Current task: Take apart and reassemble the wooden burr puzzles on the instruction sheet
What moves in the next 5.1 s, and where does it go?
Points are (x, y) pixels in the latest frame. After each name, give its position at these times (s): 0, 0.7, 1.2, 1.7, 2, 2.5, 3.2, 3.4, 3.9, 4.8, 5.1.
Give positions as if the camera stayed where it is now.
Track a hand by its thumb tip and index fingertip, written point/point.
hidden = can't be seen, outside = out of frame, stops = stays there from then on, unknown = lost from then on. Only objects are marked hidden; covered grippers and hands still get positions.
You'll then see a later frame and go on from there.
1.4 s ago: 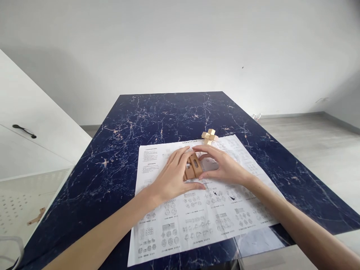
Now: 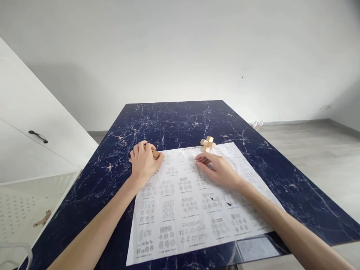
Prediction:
set of three flat slotted wooden slats: (151, 154) (145, 159) stops
pale wooden cross burr puzzle: (208, 143) (208, 143) (205, 146) (188, 167) (189, 170) (191, 170) (190, 168) (190, 167) (189, 170) stops
left hand: (158, 154)/(155, 152) (187, 174)/(190, 177) (187, 173)/(190, 168) (193, 180)/(192, 156) (194, 183)/(195, 158) (194, 181)/(195, 159) (196, 180)/(195, 158) (196, 182)/(191, 151) (196, 184)/(192, 160) (197, 186)/(195, 162) (197, 182)/(195, 160)
right hand: (199, 164)/(196, 163) (213, 146)/(217, 141) (210, 149)/(209, 148) (196, 169)/(194, 165) (195, 170)/(195, 169) (195, 170)/(194, 172) (196, 170)/(195, 169) (198, 169)/(196, 167) (195, 173)/(195, 169) (196, 173)/(204, 178) (195, 173)/(205, 176)

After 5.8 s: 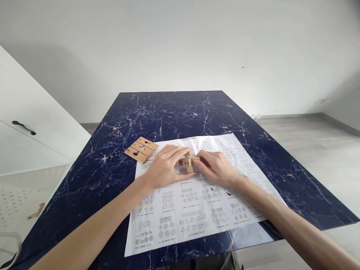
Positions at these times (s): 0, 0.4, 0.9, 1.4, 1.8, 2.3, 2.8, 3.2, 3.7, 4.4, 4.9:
pale wooden cross burr puzzle: (188, 162) (188, 164) (189, 161) (188, 158) (187, 158) (189, 160) (189, 165) (188, 164) (195, 169) (193, 164) (193, 163)
left hand: (197, 173)/(195, 151) (196, 177)/(196, 154) (197, 174)/(194, 149) (198, 181)/(192, 147) (196, 171)/(190, 148) (196, 175)/(193, 151) (194, 178)/(194, 156) (194, 177)/(191, 154) (198, 178)/(202, 157) (201, 178)/(199, 154) (201, 181)/(198, 151)
right hand: (195, 161)/(202, 167) (195, 166)/(202, 170) (196, 162)/(197, 165) (195, 162)/(191, 157) (196, 163)/(195, 154) (195, 161)/(191, 163) (194, 166)/(192, 166) (194, 165)/(191, 164) (197, 157)/(202, 171) (198, 156)/(207, 174) (199, 158)/(209, 172)

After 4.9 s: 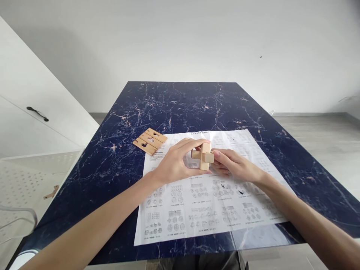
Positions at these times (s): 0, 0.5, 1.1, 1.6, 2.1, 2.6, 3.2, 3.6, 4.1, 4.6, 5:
pale wooden cross burr puzzle: (204, 156) (203, 151) (201, 149) (215, 133) (209, 136) (200, 149) (198, 158) (200, 151) (198, 143) (197, 142) (191, 143)
notched pale wooden bar: hidden hidden hidden (191, 139) (181, 140) (177, 135) (177, 135) hidden hidden hidden hidden
notched pale wooden bar: hidden hidden hidden hidden hidden hidden (194, 147) (186, 139) (183, 136) (184, 142) (186, 144)
left hand: (212, 176)/(211, 143) (213, 171)/(208, 139) (212, 168)/(209, 136) (199, 149)/(189, 132) (193, 145)/(185, 131) (204, 155)/(206, 149) (200, 142)/(196, 148) (190, 133)/(187, 140) (184, 137)/(182, 128) (190, 146)/(189, 136) (194, 149)/(195, 134)
right hand: (212, 151)/(221, 167) (212, 149)/(221, 164) (213, 148)/(219, 164) (225, 131)/(232, 150) (220, 134)/(228, 152) (207, 147)/(222, 160) (204, 163)/(204, 164) (211, 156)/(205, 150) (206, 146)/(209, 149) (205, 149)/(205, 151) (206, 156)/(197, 150)

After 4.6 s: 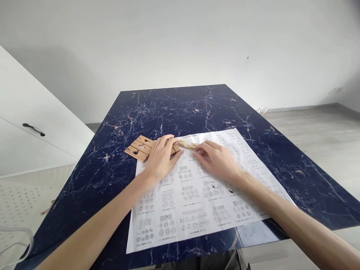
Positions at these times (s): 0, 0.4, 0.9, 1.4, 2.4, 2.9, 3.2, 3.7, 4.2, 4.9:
pale wooden cross burr puzzle: (188, 146) (183, 148) (177, 147) (172, 150) (159, 154) (151, 156) stops
left hand: (182, 151)/(179, 142) (185, 154)/(185, 139) (181, 151)/(179, 143) (176, 149)/(173, 150) (164, 154)/(175, 138) (155, 209)/(165, 195) (131, 216)/(136, 206) (130, 223)/(136, 214) (123, 230)/(132, 217) (125, 225)/(132, 216)
right hand: (196, 153)/(196, 155) (196, 159)/(187, 154) (196, 161)/(186, 156) (196, 161)/(186, 157) (196, 158)/(188, 158) (198, 159)/(190, 160) (200, 183)/(188, 175) (224, 209)/(217, 207) (234, 217)/(237, 230) (234, 220)/(239, 242)

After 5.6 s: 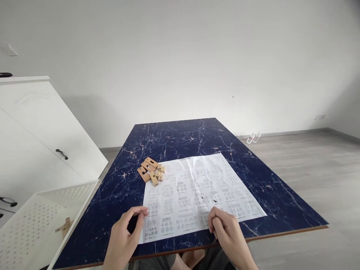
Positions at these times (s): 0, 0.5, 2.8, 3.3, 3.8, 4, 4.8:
set of three flat slotted wooden slats: (147, 168) (147, 168) (148, 165) (147, 176) (141, 193) (144, 201) (150, 206)
left hand: (146, 214)/(147, 214) (145, 215)/(147, 214) (148, 170)/(151, 165) (153, 166)/(156, 160) (144, 184)/(149, 175) (144, 193)/(150, 182) (143, 218)/(143, 191)

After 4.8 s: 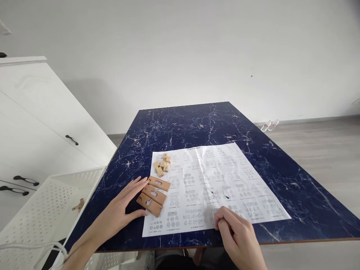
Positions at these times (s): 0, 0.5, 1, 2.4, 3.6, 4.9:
set of three flat slotted wooden slats: (154, 195) (155, 195) (158, 193) (164, 193) (185, 195) (186, 195)
left hand: (146, 209)/(146, 181) (147, 206)/(147, 185) (150, 206)/(147, 186) (159, 206)/(159, 180) (179, 201)/(181, 185) (171, 198)/(177, 184)

